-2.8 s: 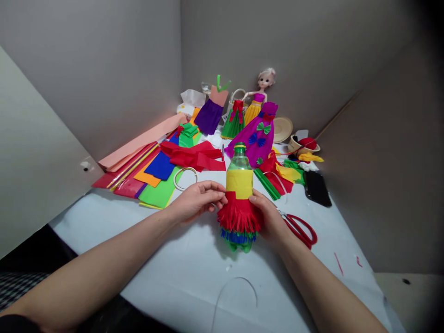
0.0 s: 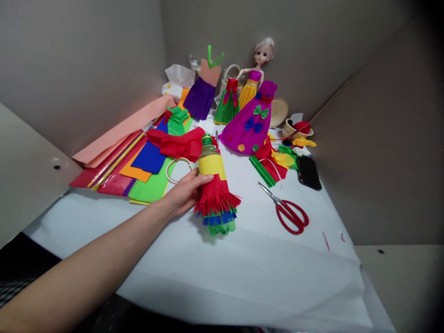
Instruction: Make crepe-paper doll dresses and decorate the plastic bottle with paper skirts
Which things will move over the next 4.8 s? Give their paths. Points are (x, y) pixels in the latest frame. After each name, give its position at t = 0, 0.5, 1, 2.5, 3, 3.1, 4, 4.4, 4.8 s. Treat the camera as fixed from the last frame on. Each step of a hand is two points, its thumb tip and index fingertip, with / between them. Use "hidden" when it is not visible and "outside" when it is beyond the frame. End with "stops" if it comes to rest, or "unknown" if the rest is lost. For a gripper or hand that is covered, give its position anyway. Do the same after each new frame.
left hand: (214, 177)/(214, 169) (215, 176)/(213, 165) (215, 177)/(214, 165) (232, 198)/(227, 179) (230, 198)/(227, 184) (231, 199)/(227, 184) (230, 203)/(223, 172) (231, 206)/(226, 176) (234, 206)/(226, 178)

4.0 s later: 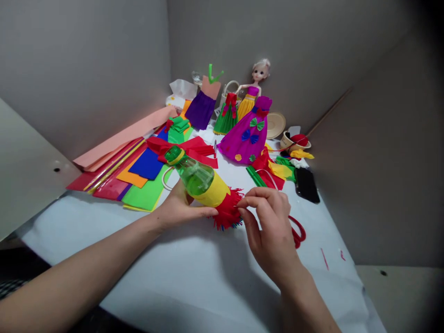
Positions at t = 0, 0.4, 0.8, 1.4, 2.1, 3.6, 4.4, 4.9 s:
green plastic bottle with fringed paper skirts: (210, 189) (210, 190) (209, 189) (209, 190) (210, 191) (219, 220) stops
left hand: (220, 212)/(216, 181) (221, 215)/(218, 185) (223, 216)/(218, 186) (223, 215)/(217, 188) (224, 217)/(217, 189) (219, 233)/(224, 202) (219, 230)/(226, 199) (221, 227)/(227, 197)
right hand: (244, 208)/(241, 207) (243, 208)/(236, 208) (240, 208)/(234, 206) (238, 208)/(234, 208) (237, 206)/(237, 202) (234, 220)/(233, 210) (229, 224)/(226, 199) (225, 223)/(224, 198)

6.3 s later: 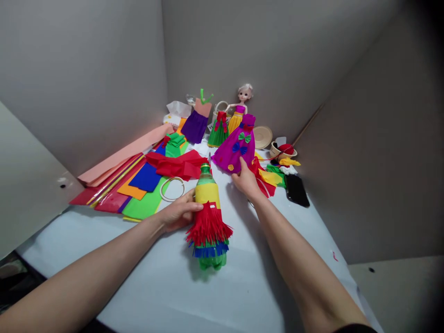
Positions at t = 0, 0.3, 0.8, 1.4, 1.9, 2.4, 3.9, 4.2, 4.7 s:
left hand: (204, 208)/(210, 189) (204, 205)/(209, 191) (205, 208)/(212, 190) (212, 215)/(213, 193) (210, 217)/(214, 192) (210, 218)/(215, 193) (214, 217)/(214, 195) (212, 218)/(215, 198) (211, 222)/(215, 195)
right hand: (236, 176)/(241, 158) (231, 183)/(229, 177) (220, 204)/(222, 192) (214, 216)/(218, 191) (219, 216)/(220, 191) (219, 220)/(219, 192) (213, 217)/(217, 193) (215, 216)/(220, 192) (223, 212)/(225, 191)

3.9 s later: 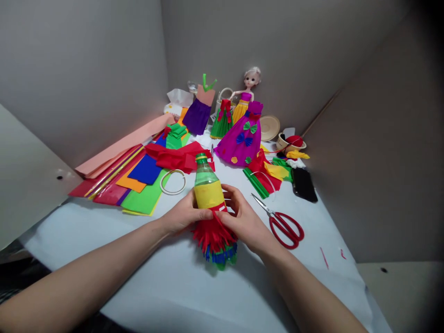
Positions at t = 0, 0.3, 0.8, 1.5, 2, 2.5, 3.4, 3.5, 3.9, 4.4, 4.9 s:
green plastic bottle with fringed paper skirts: (212, 210) (214, 210) (214, 209) (214, 209) (214, 213) (214, 213) (212, 217) (211, 216) (209, 201) (207, 194) (208, 195)
left hand: (215, 213)/(216, 189) (213, 213)/(217, 192) (212, 217)/(216, 189) (212, 218)/(217, 189) (210, 221)/(218, 191) (211, 220)/(217, 191) (204, 219)/(217, 191) (205, 218)/(217, 191) (208, 215)/(212, 187) (215, 214)/(211, 186) (217, 215)/(213, 188)
right hand: (214, 212)/(219, 187) (217, 211)/(223, 185) (225, 207)/(227, 185) (225, 211)/(226, 185) (227, 209)/(229, 185) (224, 213)/(225, 186) (225, 211)/(226, 188) (225, 209)/(226, 188) (230, 205)/(232, 210) (229, 210)/(226, 210) (231, 209)/(228, 211)

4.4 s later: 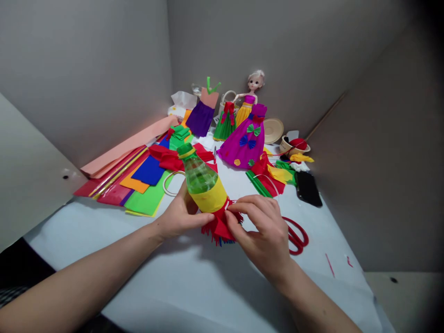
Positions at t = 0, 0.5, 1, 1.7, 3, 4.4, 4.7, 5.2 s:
left hand: (218, 216)/(214, 188) (220, 218)/(216, 190) (220, 219)/(216, 192) (219, 223)/(215, 191) stops
right hand: (232, 213)/(229, 213) (234, 212)/(231, 214) (237, 211)/(236, 218) (235, 215)/(236, 217) (236, 215)/(236, 217) (239, 217)/(239, 221) stops

